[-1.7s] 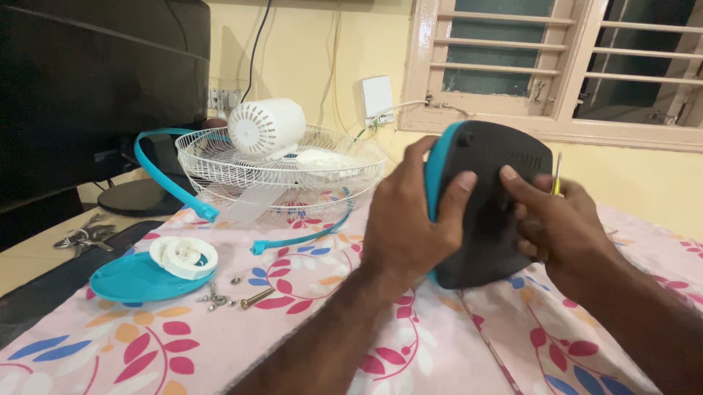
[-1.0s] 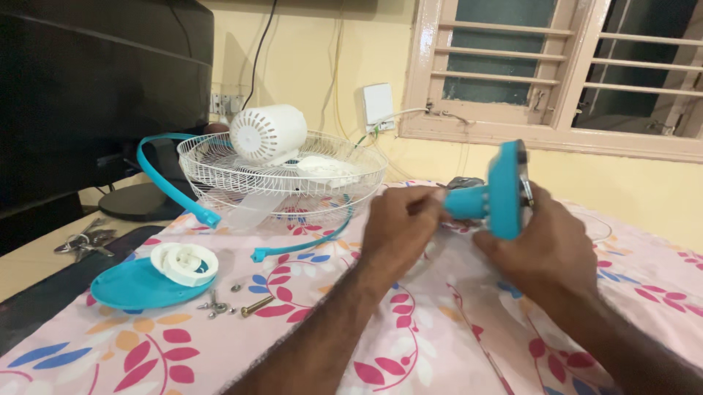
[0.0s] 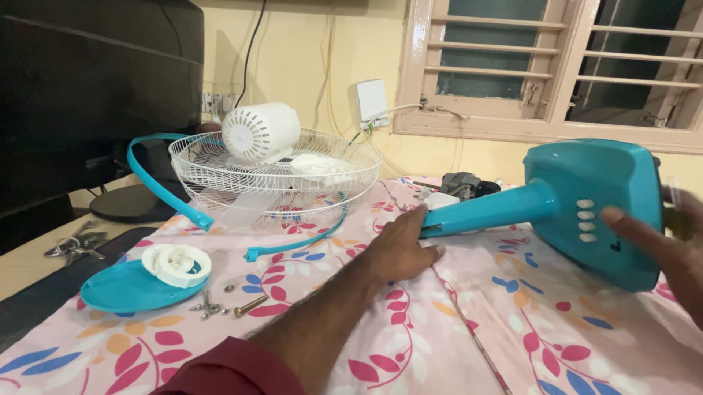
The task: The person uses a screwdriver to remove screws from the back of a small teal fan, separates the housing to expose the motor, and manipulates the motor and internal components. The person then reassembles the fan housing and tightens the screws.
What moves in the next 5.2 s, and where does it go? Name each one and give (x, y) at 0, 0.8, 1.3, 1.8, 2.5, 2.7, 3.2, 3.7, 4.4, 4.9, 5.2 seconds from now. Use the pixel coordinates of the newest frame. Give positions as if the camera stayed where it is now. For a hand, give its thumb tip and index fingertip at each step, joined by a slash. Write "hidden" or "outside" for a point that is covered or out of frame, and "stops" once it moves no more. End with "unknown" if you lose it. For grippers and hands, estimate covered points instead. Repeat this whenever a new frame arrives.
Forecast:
teal fan base with neck: (571, 206) (557, 199) stops
yellow screwdriver: (672, 208) (523, 275) stops
metal fan motor: (461, 187) (461, 187) (461, 187) (446, 194) (435, 199) (432, 203) (433, 213) (427, 200) (429, 200) (418, 193) (398, 216)
left hand: (442, 252)/(420, 206) (441, 257)/(428, 219) (435, 259)/(445, 225) (429, 260)/(441, 245) (401, 215)/(388, 209) (388, 201)/(363, 202) (418, 239)/(395, 226) (410, 243)/(373, 209) (407, 244)/(390, 227) (397, 225)/(389, 220) (369, 182)/(380, 210)
right hand: (613, 231)/(640, 201) (463, 195)/(470, 187) (447, 213)/(440, 214) (447, 197)/(449, 201) (456, 195)/(449, 194) (467, 201)/(451, 197) (459, 211)/(452, 207) (430, 219)/(442, 211) (437, 204)/(453, 198) (438, 189)/(450, 187) (436, 211)/(434, 204)

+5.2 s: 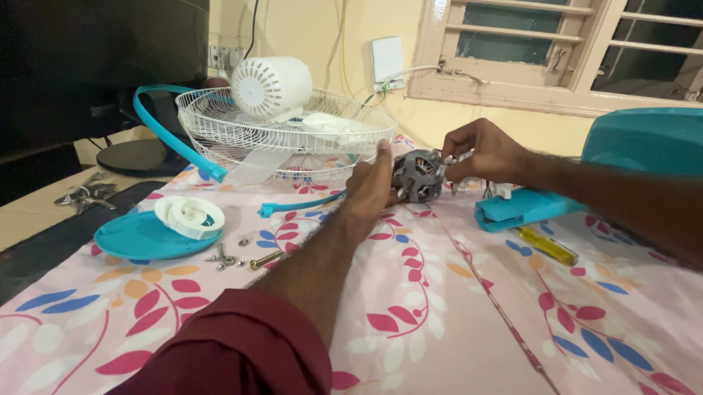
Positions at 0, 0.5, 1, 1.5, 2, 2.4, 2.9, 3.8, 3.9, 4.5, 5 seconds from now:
teal fan base with neck: (626, 154) (626, 154) (626, 154) (626, 163) (632, 169) (621, 165) (603, 153) (606, 130) (604, 134) (602, 137) (610, 136)
metal fan motor: (418, 176) (417, 183) (428, 184) (425, 179) (412, 167) (389, 172) (400, 172) (395, 169) stops
left hand: (383, 142)/(392, 174) (421, 178)/(412, 184) (435, 160)/(400, 180) (434, 170)/(428, 181) (420, 161)/(396, 153) (396, 166)/(390, 169) (397, 165)/(392, 167) (397, 146)/(395, 151) (395, 147)/(395, 150) (398, 150)/(390, 150) (399, 152)/(378, 152)
right hand: (452, 177)/(450, 169) (463, 188)/(445, 170) (481, 178)/(488, 171) (590, 193)/(608, 157) (549, 172)/(549, 184) (542, 163)/(544, 179) (535, 144)/(522, 159) (543, 123)/(523, 133) (542, 121)/(521, 131) (531, 123)/(518, 135) (524, 125)/(515, 138)

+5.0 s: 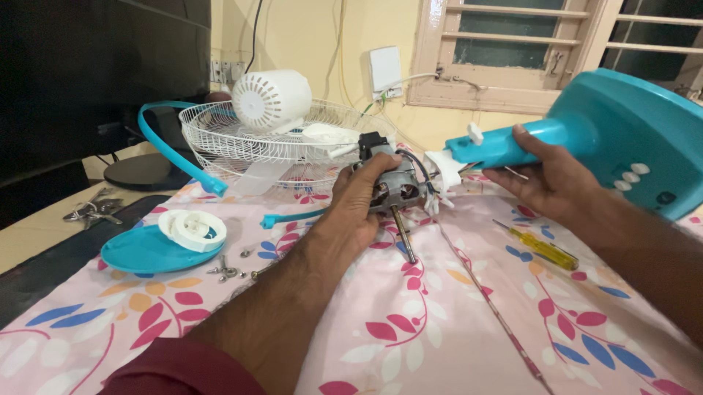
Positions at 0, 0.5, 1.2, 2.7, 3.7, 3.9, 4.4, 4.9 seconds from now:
teal fan base with neck: (602, 138) (602, 149) (590, 155) (596, 123) (587, 151) (572, 164) (573, 163) (579, 159)
metal fan motor: (391, 180) (393, 182) (400, 174) (419, 191) (418, 211) (413, 209) (414, 203) (412, 199)
left hand: (395, 161)/(376, 161) (396, 161)/(379, 163) (410, 157)/(391, 153) (401, 219)/(428, 156) (397, 212)/(434, 180) (388, 213)/(427, 176) (388, 178)/(377, 159) (401, 166)/(397, 204)
right hand: (517, 130)/(510, 143) (514, 146)/(509, 161) (524, 147)/(518, 156) (548, 103)/(524, 117) (581, 152)/(538, 143) (582, 172)/(539, 155) (557, 168)/(552, 187) (505, 142)/(525, 150)

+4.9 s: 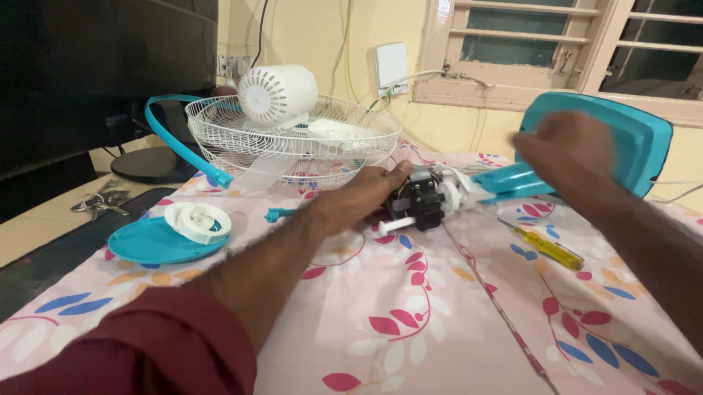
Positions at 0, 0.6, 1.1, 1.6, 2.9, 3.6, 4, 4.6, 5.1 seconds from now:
left hand: (408, 164)/(403, 201) (403, 162)/(411, 193) (399, 159)/(397, 193) (435, 207)/(420, 149) (419, 229)/(430, 183) (416, 214)/(423, 178) (416, 209)/(423, 178) (408, 226)/(422, 190) (407, 235)/(423, 193)
right hand: (514, 141)/(534, 150) (456, 167)/(447, 152) (444, 210)/(435, 195) (453, 205)/(446, 196) (446, 205)/(433, 189) (438, 207)/(435, 192) (440, 200)/(437, 188) (443, 210)/(441, 202) (442, 213)/(440, 204)

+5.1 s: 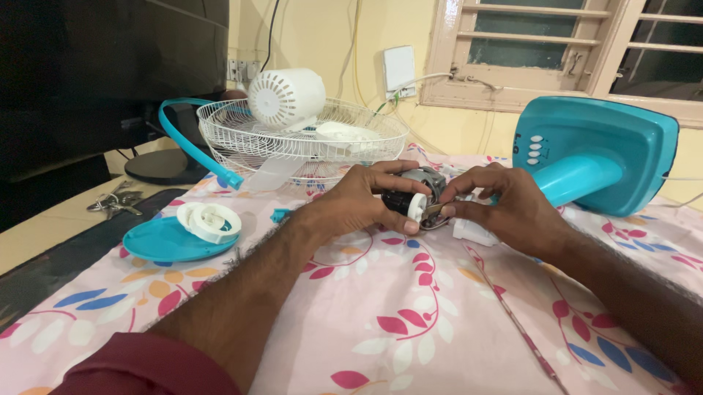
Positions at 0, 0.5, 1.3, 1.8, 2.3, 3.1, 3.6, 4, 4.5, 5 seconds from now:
metal fan motor: (416, 197) (416, 196) (420, 196) (421, 197) (419, 190) (426, 195) (427, 186) stops
left hand: (412, 235)/(427, 193) (416, 223)/(431, 190) (429, 229)/(437, 193) (432, 214)/(430, 196) (442, 191)/(431, 179) (445, 200)/(426, 174) (444, 206)/(436, 190) (441, 206)/(436, 187) (438, 210)/(434, 190) (438, 222)/(431, 188)
right hand: (447, 213)/(445, 204) (447, 209)/(444, 201) (450, 209)/(443, 200) (444, 214)/(436, 207) (445, 187)/(447, 177) (450, 202)/(442, 194) (448, 205)/(441, 197) (443, 205)/(439, 200) (443, 209)/(438, 201) (443, 194)/(442, 189)

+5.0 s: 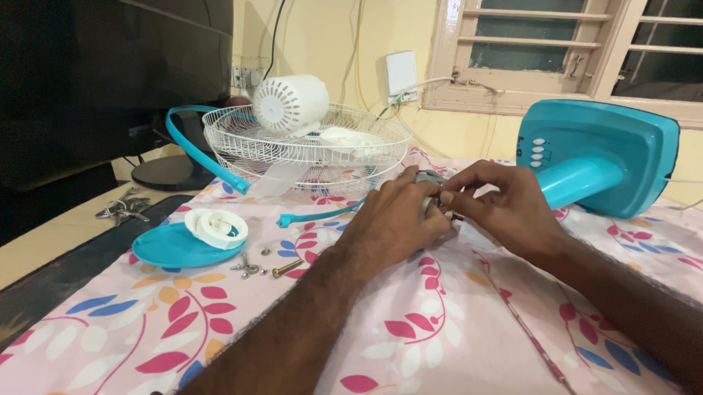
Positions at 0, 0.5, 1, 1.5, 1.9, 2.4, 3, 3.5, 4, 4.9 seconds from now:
left hand: (444, 227)/(437, 193) (442, 232)/(443, 209) (441, 229)/(447, 220) (425, 209)/(426, 193) (436, 215)/(410, 179) (437, 225)/(418, 194) (436, 226)/(412, 189) (446, 227)/(413, 184) (441, 228)/(411, 184) (434, 226)/(409, 187)
right hand: (449, 199)/(447, 194) (302, 205)/(292, 196) (276, 251)/(270, 247) (459, 143)/(449, 148) (489, 174)/(474, 176) (468, 197)/(456, 191) (463, 207)/(448, 207) (450, 222)/(441, 220) (449, 221)/(442, 216) (442, 222)/(440, 231)

